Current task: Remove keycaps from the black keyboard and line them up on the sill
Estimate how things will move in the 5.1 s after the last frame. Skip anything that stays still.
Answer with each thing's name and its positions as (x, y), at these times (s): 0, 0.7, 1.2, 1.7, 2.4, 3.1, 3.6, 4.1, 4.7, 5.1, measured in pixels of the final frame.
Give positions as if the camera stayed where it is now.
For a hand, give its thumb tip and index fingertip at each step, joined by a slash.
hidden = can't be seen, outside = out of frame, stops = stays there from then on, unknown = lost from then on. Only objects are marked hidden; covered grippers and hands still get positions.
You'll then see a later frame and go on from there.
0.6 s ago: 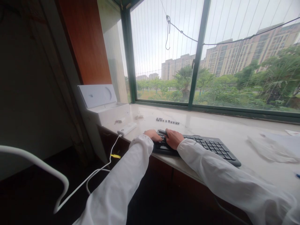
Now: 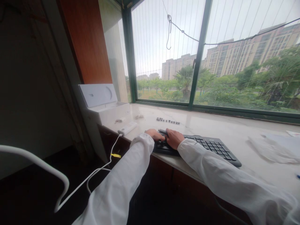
dark gray keycap puller and brush tool: (164, 133) (164, 133) (164, 132) (164, 133) (164, 132) (164, 132) (164, 132) (160, 136) (156, 139) (158, 140)
right hand: (165, 135)/(167, 135) (165, 135)/(167, 135) (165, 135)/(167, 135) (165, 135)/(167, 135) (165, 135)/(167, 135) (166, 135)/(167, 135) (165, 135)/(166, 135) (160, 140)/(163, 139) (160, 141)/(159, 139) (161, 141)/(158, 138)

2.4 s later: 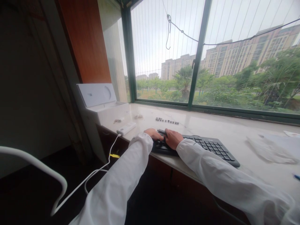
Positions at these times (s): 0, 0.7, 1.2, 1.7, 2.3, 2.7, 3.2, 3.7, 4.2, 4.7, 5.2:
dark gray keycap puller and brush tool: (163, 133) (163, 132) (163, 132) (159, 136) (155, 139) (157, 140) (154, 140) (156, 142) (155, 146) (156, 137) (157, 137)
left hand: (161, 139)/(157, 138) (161, 138)/(157, 137) (157, 139)/(154, 137) (161, 163)/(165, 151) (164, 169)/(164, 152) (164, 167)/(164, 152) (165, 164)/(164, 151) stops
right hand: (165, 135)/(166, 135) (165, 135)/(166, 135) (165, 135)/(166, 135) (159, 140)/(162, 139) (159, 141)/(158, 139) (160, 141)/(158, 138) (159, 141)/(158, 137) (162, 142)/(159, 139) (160, 141)/(156, 138) (162, 137)/(157, 137) (159, 141)/(162, 138)

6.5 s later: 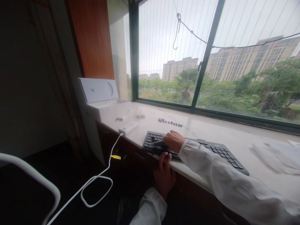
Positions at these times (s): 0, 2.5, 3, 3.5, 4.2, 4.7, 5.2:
dark gray keycap puller and brush tool: (160, 143) hidden (160, 141) (162, 137) (161, 134) (162, 135) (162, 130)

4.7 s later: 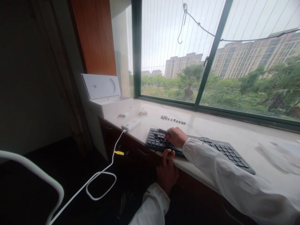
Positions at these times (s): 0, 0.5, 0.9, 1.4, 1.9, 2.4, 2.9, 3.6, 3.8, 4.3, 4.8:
dark gray keycap puller and brush tool: (165, 132) (165, 127) (176, 123) (173, 125) (170, 131) stops
right hand: (167, 137)/(167, 138) (165, 131)/(164, 133) (167, 123)/(170, 132) (165, 134)/(167, 135) (163, 138)/(166, 139) (163, 140)/(167, 140) stops

